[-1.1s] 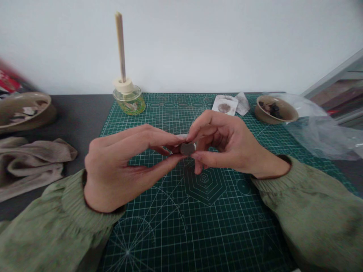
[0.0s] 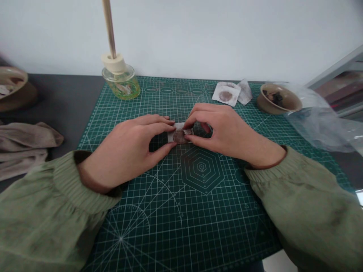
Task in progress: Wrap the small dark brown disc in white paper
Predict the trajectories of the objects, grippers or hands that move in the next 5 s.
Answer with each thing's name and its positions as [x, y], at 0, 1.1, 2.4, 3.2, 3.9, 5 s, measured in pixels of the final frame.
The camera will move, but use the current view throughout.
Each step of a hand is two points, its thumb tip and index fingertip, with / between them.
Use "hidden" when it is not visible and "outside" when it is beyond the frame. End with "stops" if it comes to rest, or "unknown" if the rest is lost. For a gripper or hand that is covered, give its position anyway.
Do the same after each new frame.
small dark brown disc: [187, 133] [186, 135] [179, 132] [176, 123] [179, 126] [181, 127]
left hand: [173, 142]/[178, 135] [173, 143]/[176, 131] [171, 141]/[177, 124] [177, 127]/[174, 122] [177, 129]/[181, 122] [176, 131]/[186, 124]
right hand: [186, 135]/[185, 132] [183, 137]/[184, 136] [182, 135]/[183, 134] [174, 143]/[177, 117] [179, 153]/[184, 118] [177, 156]/[185, 118]

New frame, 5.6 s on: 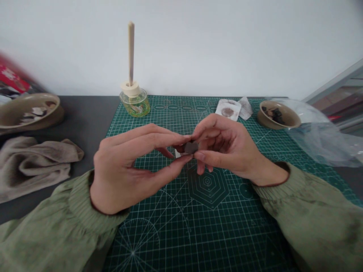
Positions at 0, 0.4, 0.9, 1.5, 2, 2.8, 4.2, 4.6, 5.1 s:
left hand: [188, 153]/[198, 148] [185, 153]/[191, 145] [187, 155]/[191, 145] [186, 155]/[190, 144] [190, 155]/[189, 146] [186, 154]/[187, 146] [181, 160]/[186, 151] [183, 158]/[185, 146] [185, 157]/[184, 147]
right hand: [188, 175]/[194, 140] [187, 175]/[195, 142] [189, 175]/[196, 141] [187, 177]/[194, 143] [186, 175]/[194, 144] [189, 178]/[192, 143] [188, 151]/[187, 147] [185, 151]/[186, 149] [185, 153]/[189, 151]

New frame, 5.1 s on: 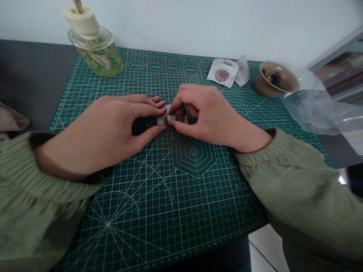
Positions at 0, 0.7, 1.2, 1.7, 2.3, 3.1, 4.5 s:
small dark brown disc: [171, 119] [179, 118] [169, 124] [174, 99] [172, 106] [174, 114] [176, 115]
left hand: [168, 126]/[169, 117] [166, 126]/[168, 116] [167, 127]/[168, 115] [171, 119]/[168, 96] [170, 112]/[172, 101] [170, 125]/[168, 107] [174, 125]/[169, 108]
right hand: [170, 122]/[174, 120] [173, 121]/[174, 120] [171, 124]/[173, 123] [164, 121]/[174, 100] [178, 152]/[177, 94] [182, 161]/[180, 100] [187, 162]/[181, 98]

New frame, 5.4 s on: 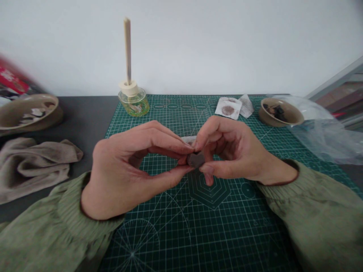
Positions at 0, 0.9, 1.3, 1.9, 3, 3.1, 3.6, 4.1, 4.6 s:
small dark brown disc: [196, 159] [196, 160] [196, 160] [197, 148] [190, 147] [190, 148] [192, 146] [192, 151] [186, 153]
left hand: [192, 164]/[192, 158] [194, 165]/[192, 159] [196, 165]/[192, 159] [192, 160]/[191, 139] [186, 157]/[184, 144] [185, 157]/[183, 143] [186, 153]/[180, 141] [186, 160]/[180, 145] [186, 158]/[183, 144]
right hand: [203, 197]/[199, 152] [206, 199]/[198, 150] [207, 198]/[200, 151] [192, 174]/[196, 143] [190, 148]/[191, 150] [190, 149]/[192, 151] [191, 148]/[191, 149] [189, 152]/[189, 153] [190, 153]/[189, 155]

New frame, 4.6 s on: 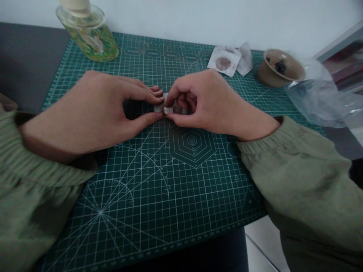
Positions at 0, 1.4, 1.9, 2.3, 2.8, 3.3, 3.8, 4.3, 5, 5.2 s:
small dark brown disc: [168, 111] [174, 111] [167, 109] [177, 96] [178, 84] [172, 99] [174, 99] stops
right hand: [174, 112]/[172, 113] [175, 112]/[173, 112] [171, 109]/[173, 110] [169, 99]/[174, 96] [169, 113]/[182, 79] [169, 123]/[172, 95] [169, 125]/[175, 94] [167, 121]/[175, 95] [165, 121]/[174, 97] [169, 122]/[174, 97]

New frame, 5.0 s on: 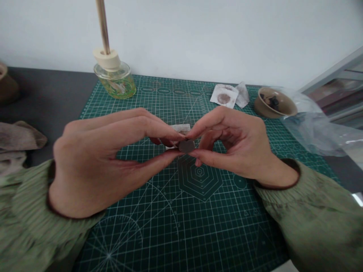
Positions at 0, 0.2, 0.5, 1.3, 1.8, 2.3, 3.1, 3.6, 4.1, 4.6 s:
small dark brown disc: [187, 146] [187, 146] [187, 146] [184, 135] [183, 136] [186, 138] [184, 142] [174, 142] [177, 137] [185, 130]
left hand: [183, 146]/[184, 139] [183, 146]/[183, 139] [181, 143]/[186, 140] [173, 147]/[177, 137] [171, 145]/[177, 136] [171, 146]/[175, 138] [171, 148]/[174, 137] [169, 148]/[174, 136] [168, 149]/[172, 135] [177, 138]/[173, 126]
right hand: [179, 167]/[186, 142] [182, 167]/[186, 142] [178, 164]/[185, 144] [183, 138]/[181, 136] [181, 140]/[182, 136] [180, 142]/[180, 139] [179, 143]/[179, 141] [179, 143]/[180, 143] [179, 140]/[180, 140] [178, 159]/[186, 125]

